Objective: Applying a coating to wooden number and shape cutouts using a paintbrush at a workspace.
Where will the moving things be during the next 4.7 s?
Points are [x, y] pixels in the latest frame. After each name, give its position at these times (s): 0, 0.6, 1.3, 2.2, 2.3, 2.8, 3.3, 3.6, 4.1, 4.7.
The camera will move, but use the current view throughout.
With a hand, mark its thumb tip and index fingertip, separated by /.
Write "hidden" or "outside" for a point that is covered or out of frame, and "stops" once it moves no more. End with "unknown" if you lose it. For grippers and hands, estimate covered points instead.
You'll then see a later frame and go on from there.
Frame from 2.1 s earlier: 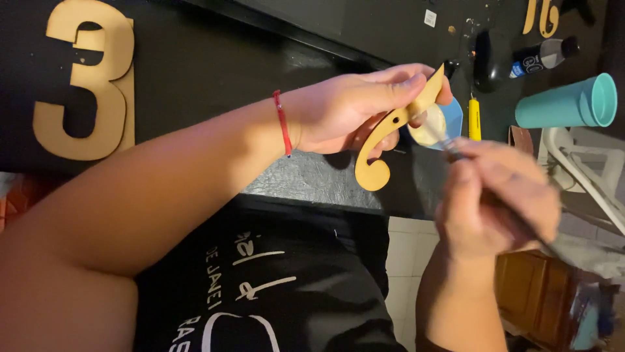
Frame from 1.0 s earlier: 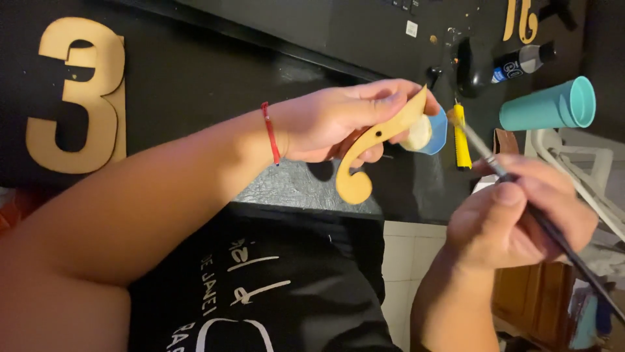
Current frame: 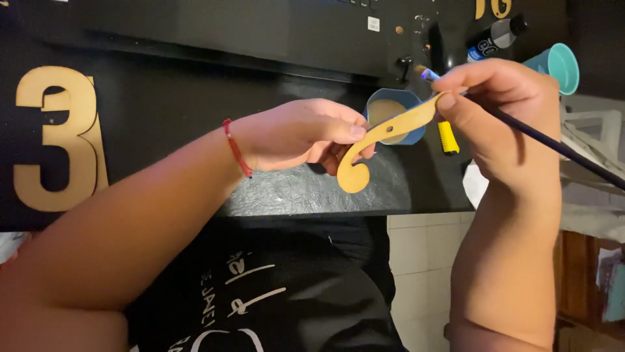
curled wooden cutout with a hole: [389, 129] [386, 120] [387, 129] [395, 136] [396, 136] [395, 138] [392, 138] [381, 138] [368, 132] [362, 120]
black-handled paintbrush: [508, 119] [543, 174] [545, 181] [556, 177] [570, 148] [563, 155] [482, 192] [588, 212] [505, 221] [409, 151]
left hand: [363, 135]/[364, 160] [361, 137]/[370, 155] [362, 141]/[375, 164] [362, 145]/[363, 174] [363, 147]/[363, 176] [362, 148]/[371, 173] [361, 144]/[367, 170] [370, 139]/[362, 164] [352, 128]/[351, 150] [314, 89]/[314, 107]
right hand: [439, 96]/[440, 86] [532, 181]/[501, 146] [512, 157]/[516, 153] [519, 156]/[545, 158] [528, 124]/[549, 139] [522, 131]/[542, 138] [454, 167]/[478, 171] [556, 184]/[590, 193] [475, 201]/[492, 206] [418, 210]/[396, 192]

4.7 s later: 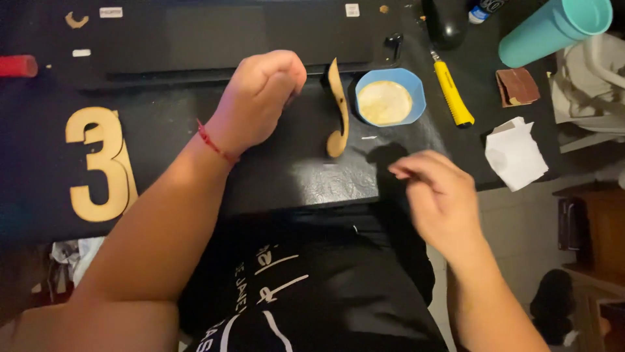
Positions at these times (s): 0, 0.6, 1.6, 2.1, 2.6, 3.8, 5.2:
curled wooden cutout with a hole: [341, 104] [330, 96] [463, 218] [422, 230] [396, 241] [269, 287] [274, 306]
black-handled paintbrush: [396, 127] [332, 92] [543, 146] [484, 152] [452, 161] outside [595, 330]
left hand: [288, 83]/[291, 100] [262, 33]/[258, 85] [376, 177]/[365, 210] [389, 242]/[411, 228] [383, 229]/[405, 224] [307, 252]/[327, 220] [313, 262]/[338, 239]
right hand: [422, 187]/[395, 171] [332, 105]/[360, 103] [497, 204]/[460, 149] [470, 188]/[425, 160] [438, 198]/[396, 171] [440, 341]/[431, 311] [522, 283]/[521, 261]

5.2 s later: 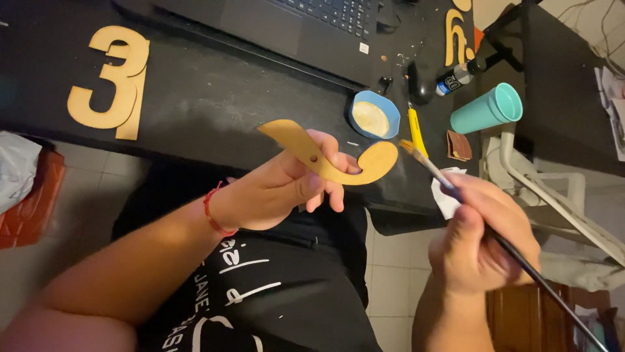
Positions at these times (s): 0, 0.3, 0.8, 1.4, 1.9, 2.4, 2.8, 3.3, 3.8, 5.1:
curled wooden cutout with a hole: [314, 159] [312, 159] [315, 163] [318, 165] [316, 162] [316, 159] [324, 164] [348, 199] [346, 204] [345, 208]
black-handled paintbrush: [498, 240] [412, 269] [444, 269] [472, 249] [434, 248] [411, 262] [426, 261] [476, 246] [448, 303] [493, 248]
left hand: [320, 178]/[341, 169] [317, 174]/[336, 166] [320, 181]/[344, 171] [326, 178]/[342, 175] [322, 178]/[339, 173] [327, 174]/[339, 162] [332, 179]/[345, 163] [336, 220]/[354, 220] [332, 224]/[362, 229] [328, 220]/[342, 232]
right hand: [460, 212]/[461, 200] [401, 269]/[398, 248] [436, 263]/[430, 248] [451, 241]/[455, 226] [424, 241]/[425, 224] [396, 254]/[397, 240] [414, 253]/[411, 242] [435, 245]/[423, 233] [411, 300]/[406, 280] [467, 240]/[460, 226]

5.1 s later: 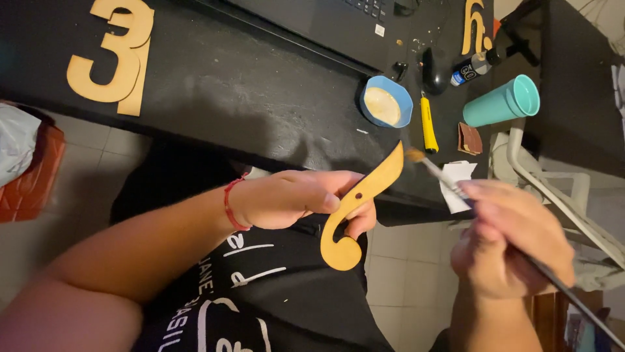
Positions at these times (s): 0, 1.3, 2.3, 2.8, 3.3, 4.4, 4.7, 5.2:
curled wooden cutout with a hole: [358, 196] [358, 194] [358, 199] [357, 194] [353, 190] [370, 186] [386, 191] [392, 194]
black-handled paintbrush: [513, 244] [479, 274] [517, 234] [526, 205] [522, 207] [476, 261] [530, 270] [515, 281]
left hand: [342, 206]/[353, 220] [339, 202]/[348, 225] [341, 204]/[343, 220] [341, 197]/[339, 215] [337, 192]/[338, 210] [358, 181]/[354, 205] [373, 191]/[370, 210] [376, 196]/[376, 214]
right hand: [485, 235]/[477, 219] [446, 255]/[435, 238] [494, 216]/[492, 214] [503, 188]/[485, 189] [515, 184]/[504, 187] [471, 217]/[450, 204] [546, 291]/[505, 237] [496, 265]/[498, 259]

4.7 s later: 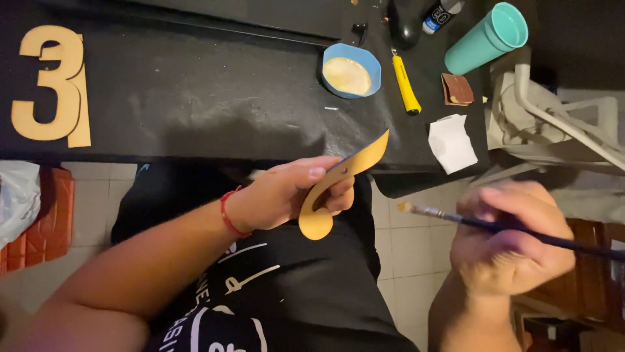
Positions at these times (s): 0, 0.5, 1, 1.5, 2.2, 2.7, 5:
curled wooden cutout with a hole: [342, 172] [349, 174] [343, 183] [337, 186] [341, 194] [334, 235] hidden
black-handled paintbrush: [508, 230] [491, 245] [487, 263] [509, 245] [474, 223] [458, 212] hidden
left hand: [324, 176]/[331, 196] [329, 181]/[338, 198] [325, 188]/[338, 208] [320, 194]/[331, 211] [325, 196]/[333, 211] [331, 204]/[353, 206] [330, 130]/[333, 130]
right hand: [524, 252]/[481, 196] [466, 232]/[472, 223] [455, 231]/[463, 236] [476, 222]/[486, 223] [440, 213]/[413, 187] [396, 211]/[388, 212] [501, 116]/[495, 114]

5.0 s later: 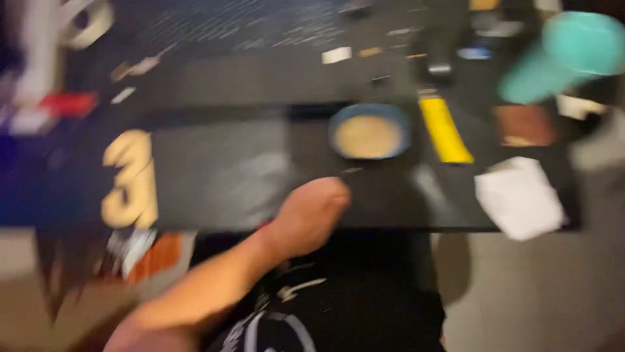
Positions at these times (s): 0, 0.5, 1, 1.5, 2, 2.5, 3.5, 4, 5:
black-handled paintbrush: hidden [431, 260] [389, 280] [350, 336] [386, 246] [382, 263] [364, 330] [465, 227] [476, 140]
wooden number 3: [129, 178] [129, 178] [139, 187] [144, 179] [211, 181] [212, 188] stops
wooden number 1: [149, 186] [149, 186] [149, 186] [149, 186] [149, 186] [139, 197] [157, 190] [283, 161] [284, 127]
left hand: [336, 209]/[345, 202] [207, 251]/[196, 260] [107, 228]/[109, 231] [142, 197]/[116, 192] [202, 206]/[175, 199] [139, 233]/[119, 233] [148, 218]/[140, 217] [259, 179]/[261, 199] [288, 111]/[308, 100]
right hand: [587, 166]/[577, 163] [442, 237]/[436, 266] [396, 278]/[401, 289] outside/[345, 319] [402, 275]/[396, 254] unknown

